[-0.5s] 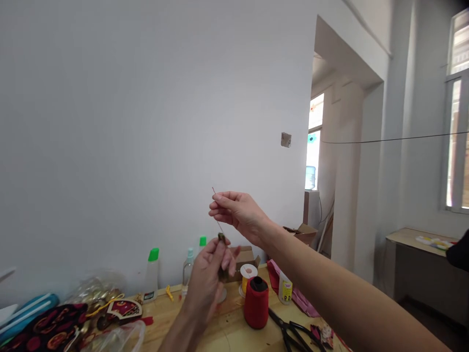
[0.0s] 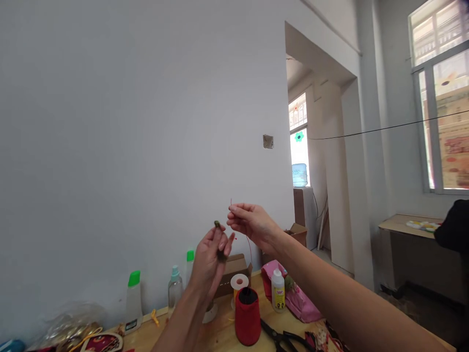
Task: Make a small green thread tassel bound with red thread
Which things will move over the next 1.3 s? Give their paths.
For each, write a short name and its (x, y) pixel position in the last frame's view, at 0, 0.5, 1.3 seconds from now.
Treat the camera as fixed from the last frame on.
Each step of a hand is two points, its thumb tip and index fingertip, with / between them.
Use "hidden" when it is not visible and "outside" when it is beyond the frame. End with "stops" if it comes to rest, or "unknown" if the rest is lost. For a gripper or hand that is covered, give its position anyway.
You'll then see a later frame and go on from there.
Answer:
green thread tassel bundle: (219, 231) (220, 222) (180, 251)
length of red thread: (238, 224) (252, 211) (286, 250)
left hand: (220, 226)/(224, 230) (226, 219)/(228, 222) (183, 251)/(178, 273)
right hand: (233, 208)/(233, 210) (248, 188)/(248, 189) (287, 247)/(289, 240)

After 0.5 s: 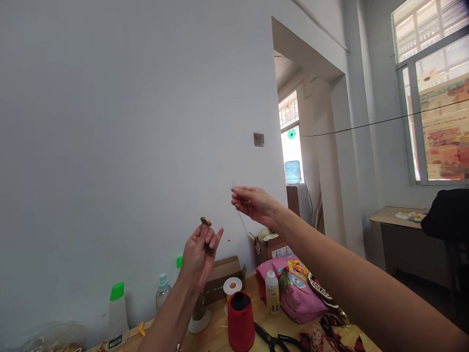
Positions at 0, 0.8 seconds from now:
green thread tassel bundle: (205, 227) (157, 264)
length of red thread: (240, 214) (277, 252)
left hand: (212, 224)/(214, 227) (160, 264)/(153, 289)
right hand: (234, 189)/(235, 191) (278, 248)/(280, 242)

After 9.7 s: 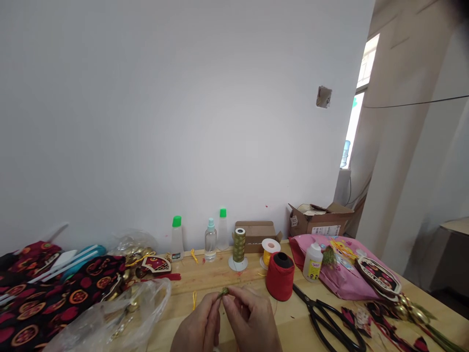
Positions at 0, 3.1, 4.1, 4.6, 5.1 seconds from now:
green thread tassel bundle: (224, 293) (241, 322) (233, 331) (228, 337) (237, 342)
length of red thread: hidden (252, 288) (245, 297) (241, 302) (242, 295)
right hand: (227, 297)/(221, 300) (250, 259)/(256, 269) (243, 297)/(214, 306) (233, 320)/(230, 335) (235, 316)/(231, 329)

